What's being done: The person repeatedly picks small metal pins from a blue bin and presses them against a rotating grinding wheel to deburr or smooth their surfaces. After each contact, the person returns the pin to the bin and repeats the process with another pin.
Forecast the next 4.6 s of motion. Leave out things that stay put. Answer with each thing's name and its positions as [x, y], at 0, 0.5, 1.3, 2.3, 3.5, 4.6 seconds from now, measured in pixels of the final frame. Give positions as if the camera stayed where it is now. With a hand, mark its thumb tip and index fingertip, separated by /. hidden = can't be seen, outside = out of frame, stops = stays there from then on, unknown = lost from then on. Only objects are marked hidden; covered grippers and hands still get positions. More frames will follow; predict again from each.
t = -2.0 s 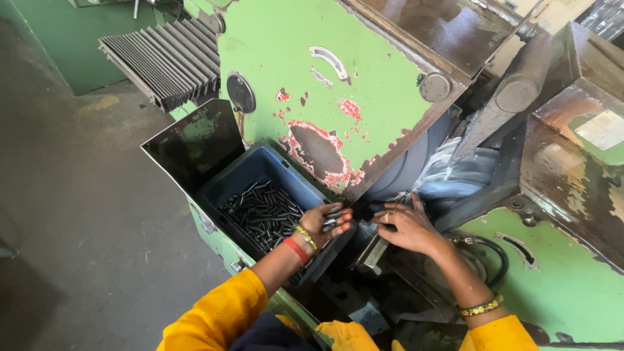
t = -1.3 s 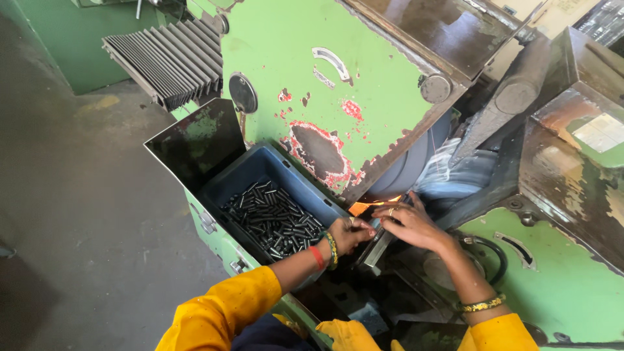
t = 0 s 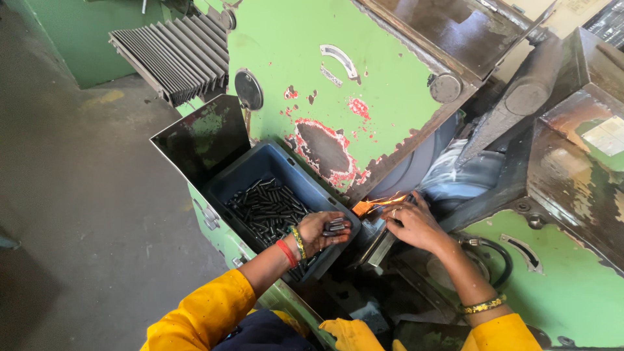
handful of small metal pins: [334, 227] [358, 228] [348, 229] [355, 235] [347, 219] [365, 228]
left hand: [335, 213]/[344, 215] [375, 233]/[374, 231] [347, 214]/[353, 218] [357, 225]/[366, 219] [349, 202]/[349, 206] [367, 229]/[379, 223]
right hand: [388, 222]/[385, 216] [389, 220]/[384, 214] [385, 224]/[382, 217] [380, 232]/[380, 226] stops

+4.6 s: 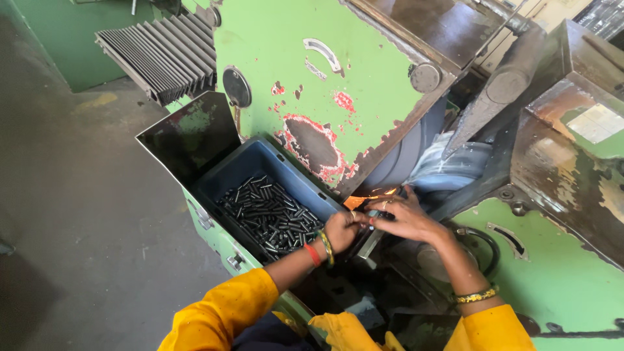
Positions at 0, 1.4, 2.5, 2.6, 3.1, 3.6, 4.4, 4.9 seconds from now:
handful of small metal pins: hidden hidden hidden hidden [297, 208] [294, 206] [358, 217] [336, 206]
left hand: [360, 224]/[372, 218] [305, 235]/[293, 203] [297, 214]/[298, 208] [299, 215]/[299, 210] [298, 198]/[302, 203] [297, 197]/[303, 200] [367, 227]/[366, 226] [341, 191]/[351, 199]
right hand: [374, 223]/[371, 210] [369, 221]/[368, 218] [370, 216]/[369, 214] [371, 216]/[370, 214] [374, 214]/[372, 212] [380, 214]/[378, 211] [380, 210]/[374, 206] [371, 224]/[371, 217]

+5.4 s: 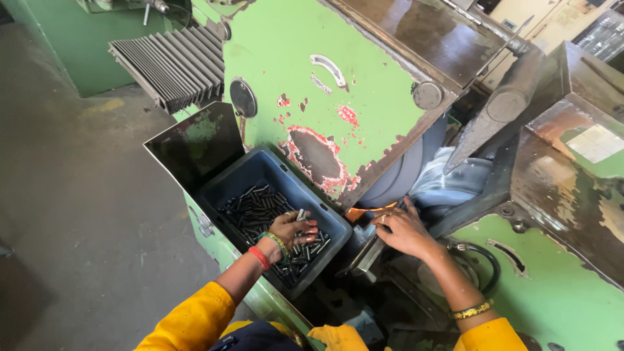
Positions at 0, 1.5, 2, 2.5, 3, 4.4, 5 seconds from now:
handful of small metal pins: [302, 222] [355, 237] [362, 232] [342, 238] [358, 236] [348, 236] [364, 226]
left hand: [308, 223]/[310, 212] [368, 247]/[368, 239] [369, 228]/[371, 228] [346, 229]/[352, 228] [365, 234]/[367, 237] [353, 235]/[357, 233] [371, 231]/[369, 230]
right hand: [378, 229]/[375, 225] [383, 223]/[378, 221] [375, 226]/[371, 211] [376, 229]/[375, 224] [367, 240]/[369, 231] [378, 229]/[377, 225] [368, 243]/[372, 223]

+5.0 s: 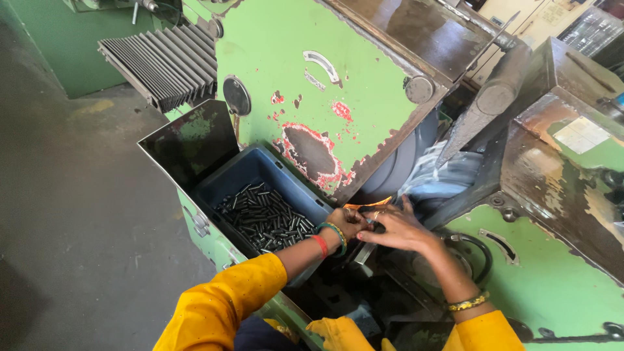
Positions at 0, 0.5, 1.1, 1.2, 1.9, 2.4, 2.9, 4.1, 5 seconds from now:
handful of small metal pins: [360, 221] [342, 229] [355, 231] [355, 231] [337, 227] [348, 235] [347, 232] hidden hidden
left hand: [366, 226]/[364, 226] [348, 233]/[349, 223] [359, 236]/[361, 235] [357, 231]/[363, 231] [340, 234]/[344, 217] [359, 245]/[358, 238] [345, 244]/[355, 223] [328, 220]/[328, 210] [298, 248]/[297, 225]
right hand: [364, 238]/[367, 218] [370, 230]/[368, 224] [371, 229]/[368, 222] [365, 234]/[363, 220] [369, 230]/[365, 225] [371, 227]/[368, 224] [367, 236]/[365, 231] [363, 234]/[364, 228] [362, 230]/[362, 226]

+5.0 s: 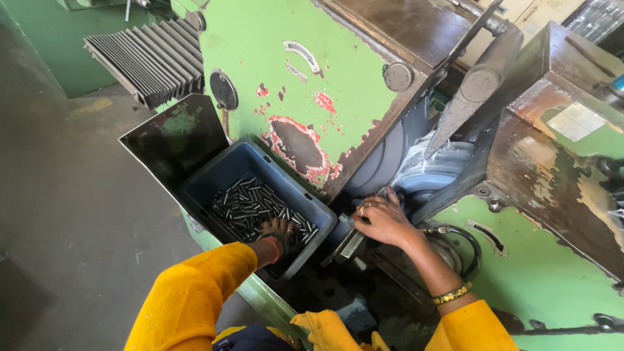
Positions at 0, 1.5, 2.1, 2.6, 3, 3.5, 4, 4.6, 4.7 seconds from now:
handful of small metal pins: hidden hidden [280, 212] [310, 220] [301, 212] [343, 227] [336, 222] [301, 229] [297, 224]
left hand: [294, 242]/[293, 220] [280, 240]/[288, 229] [282, 199]/[286, 198] [311, 211]/[314, 208] [305, 207]/[312, 206] [353, 236]/[355, 229] [337, 211]/[344, 214] [303, 211]/[313, 218] [298, 209]/[306, 213]
right hand: [356, 223]/[357, 220] [360, 223]/[359, 219] [364, 222]/[363, 219] [366, 219]/[365, 217] [366, 219]/[366, 216] [368, 217]/[367, 214] [357, 232]/[360, 223] [364, 222]/[363, 218] [367, 221]/[365, 218]

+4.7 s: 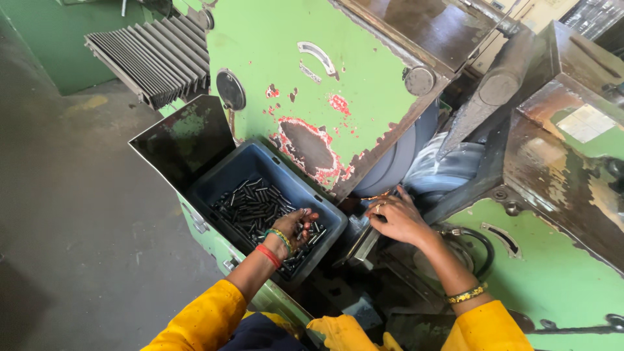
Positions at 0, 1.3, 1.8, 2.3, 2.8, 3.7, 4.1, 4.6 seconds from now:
handful of small metal pins: [302, 224] [291, 221] [334, 226] [352, 222] [338, 225] [339, 219] [337, 213] [347, 221]
left hand: [303, 209]/[311, 213] [287, 200]/[297, 204] [340, 214]/[342, 213] [361, 223]/[359, 226] [337, 213]/[343, 213] [341, 223]/[346, 209] [345, 216]/[350, 210] [352, 222]/[355, 218]

